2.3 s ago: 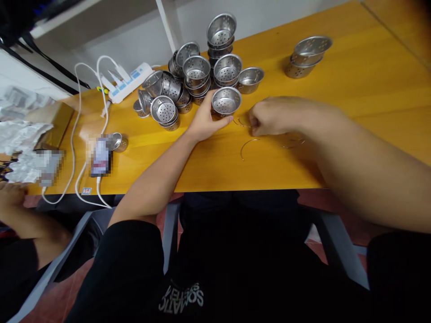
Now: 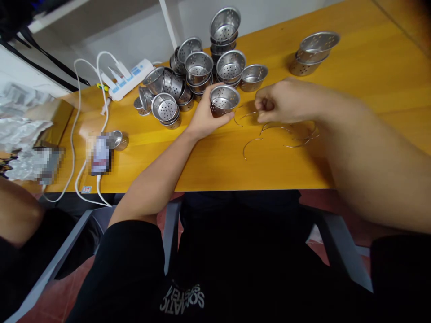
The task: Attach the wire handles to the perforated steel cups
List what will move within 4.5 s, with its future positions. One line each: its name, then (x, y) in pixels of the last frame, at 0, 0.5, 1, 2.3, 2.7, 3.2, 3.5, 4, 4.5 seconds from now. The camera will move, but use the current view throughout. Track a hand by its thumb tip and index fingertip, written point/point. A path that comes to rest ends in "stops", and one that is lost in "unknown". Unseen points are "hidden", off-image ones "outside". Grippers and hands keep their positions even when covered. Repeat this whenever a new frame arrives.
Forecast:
perforated steel cup: (224, 100) (223, 99) (223, 101) (224, 103) (232, 106) (236, 106) (232, 105) stops
curved wire handle: (248, 115) (265, 74) hidden (262, 87) (246, 95) (243, 98) (241, 93) (237, 104) (236, 105)
left hand: (234, 116)/(222, 84) (232, 112)/(221, 84) (233, 114)/(222, 84) (234, 117)/(222, 88) (243, 126)/(230, 92) (250, 123)/(234, 92) (244, 116)/(232, 92) (242, 121)/(234, 91) (242, 120)/(232, 93)
right hand: (254, 119)/(254, 109) (264, 84)/(255, 83) (256, 102)/(248, 102) (256, 93)/(256, 77) (243, 98)/(242, 96) (240, 95)/(240, 97) (247, 97)/(242, 90) (244, 110)/(240, 102) (240, 106)/(237, 102)

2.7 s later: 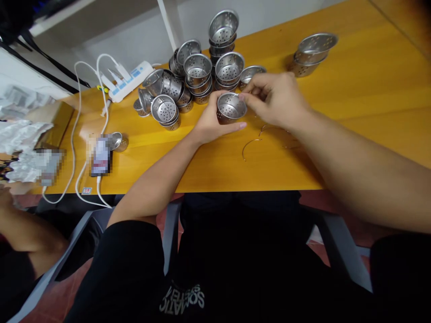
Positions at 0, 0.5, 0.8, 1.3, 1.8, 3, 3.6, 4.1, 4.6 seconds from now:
perforated steel cup: (231, 108) (235, 108) (231, 106) (230, 108) (230, 106) (226, 104) (225, 102) (267, 52) (256, 69)
curved wire handle: (245, 97) (241, 100) (240, 94) (236, 106) (235, 106) (227, 107) hidden hidden hidden
left hand: (242, 127)/(229, 94) (250, 124)/(233, 93) (244, 117)/(231, 93) (241, 122)/(233, 92) (241, 121)/(231, 94) (237, 119)/(226, 87) (236, 118)/(224, 82) (236, 112)/(225, 88) (235, 113)/(227, 91)
right hand: (242, 99)/(241, 97) (239, 96)/(239, 98) (246, 98)/(241, 91) (243, 111)/(239, 103) (239, 108)/(236, 103) (239, 121)/(224, 108) (240, 125)/(235, 107) (270, 74)/(275, 58) (253, 82)/(259, 74)

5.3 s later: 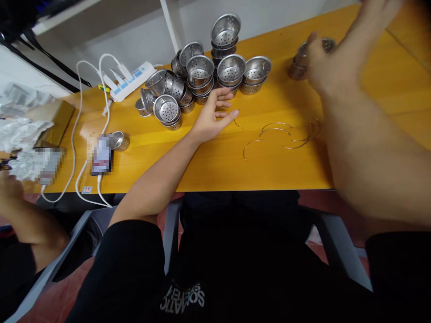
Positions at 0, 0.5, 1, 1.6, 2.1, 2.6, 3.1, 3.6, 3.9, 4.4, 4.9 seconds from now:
perforated steel cup: (319, 48) hidden hidden (307, 25) (237, 103) (233, 103) (232, 104) (229, 105) (229, 105) (232, 107) (234, 107)
curved wire handle: (276, 123) (276, 123) (276, 123) (276, 123) (276, 123) (275, 124) (272, 115) (268, 92) (261, 86) (245, 95) (241, 98)
left hand: (237, 114)/(229, 92) (238, 113)/(230, 98) (237, 114)/(230, 98) (235, 113)/(229, 90) (239, 120)/(232, 89) (236, 119)/(228, 89) (238, 122)/(229, 90) (238, 121)/(228, 89) (238, 118)/(229, 86) (242, 123)/(230, 91) (247, 122)/(231, 94)

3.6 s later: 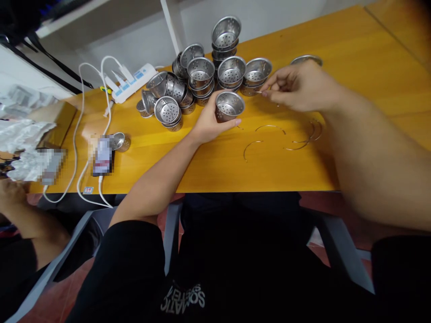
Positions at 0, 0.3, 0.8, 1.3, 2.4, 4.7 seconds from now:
perforated steel cup: (229, 107) (229, 106) (231, 108) (232, 109) (231, 108) (274, 51)
curved wire handle: (268, 93) (262, 88) (246, 97) (241, 100) (239, 106) hidden
right hand: (265, 97)/(262, 91) (262, 89)/(259, 83) (240, 99)/(236, 97) (237, 100)/(232, 94) (241, 115)/(237, 108) (279, 73)/(278, 58)

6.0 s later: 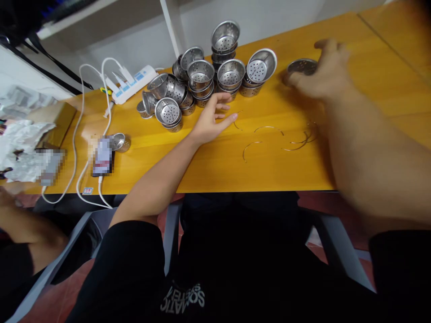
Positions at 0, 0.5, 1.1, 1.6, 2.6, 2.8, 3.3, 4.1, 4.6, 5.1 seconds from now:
perforated steel cup: (300, 71) (307, 36) (227, 106) (228, 105) (224, 103) (224, 102) (225, 104) (230, 105) (235, 107) (235, 111)
curved wire handle: (269, 127) (269, 127) (269, 127) (265, 119) (255, 100) (255, 99) (259, 92) (250, 91) (245, 96) (244, 100)
left hand: (234, 117)/(229, 98) (235, 117)/(229, 100) (234, 120)/(225, 89) (235, 119)/(224, 91) (230, 117)/(220, 85) (229, 116)/(221, 86) (231, 118)/(222, 89) (234, 121)/(224, 90) (244, 128)/(232, 88) (244, 128)/(235, 95)
right hand: (282, 81)/(313, 48) (302, 46)/(307, 46) (263, 116)/(258, 102) unknown

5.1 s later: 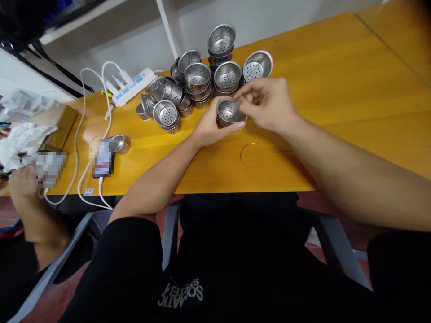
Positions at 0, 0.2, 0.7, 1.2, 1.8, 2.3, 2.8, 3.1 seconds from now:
curved wire handle: (238, 102) (238, 103) (233, 110) (231, 112) (232, 104) (234, 102) hidden hidden
left hand: (241, 130)/(231, 97) (243, 132)/(233, 99) (236, 125)/(231, 102) (238, 127)/(231, 99) (237, 126)/(229, 95) (234, 122)/(224, 91) (233, 122)/(224, 86) (235, 124)/(225, 87)
right hand: (232, 102)/(234, 102) (233, 103)/(234, 102) (237, 115)/(238, 105) (233, 120)/(237, 111) (236, 110)/(235, 105) (241, 105)/(234, 104) (235, 126)/(228, 111) (235, 126)/(223, 114)

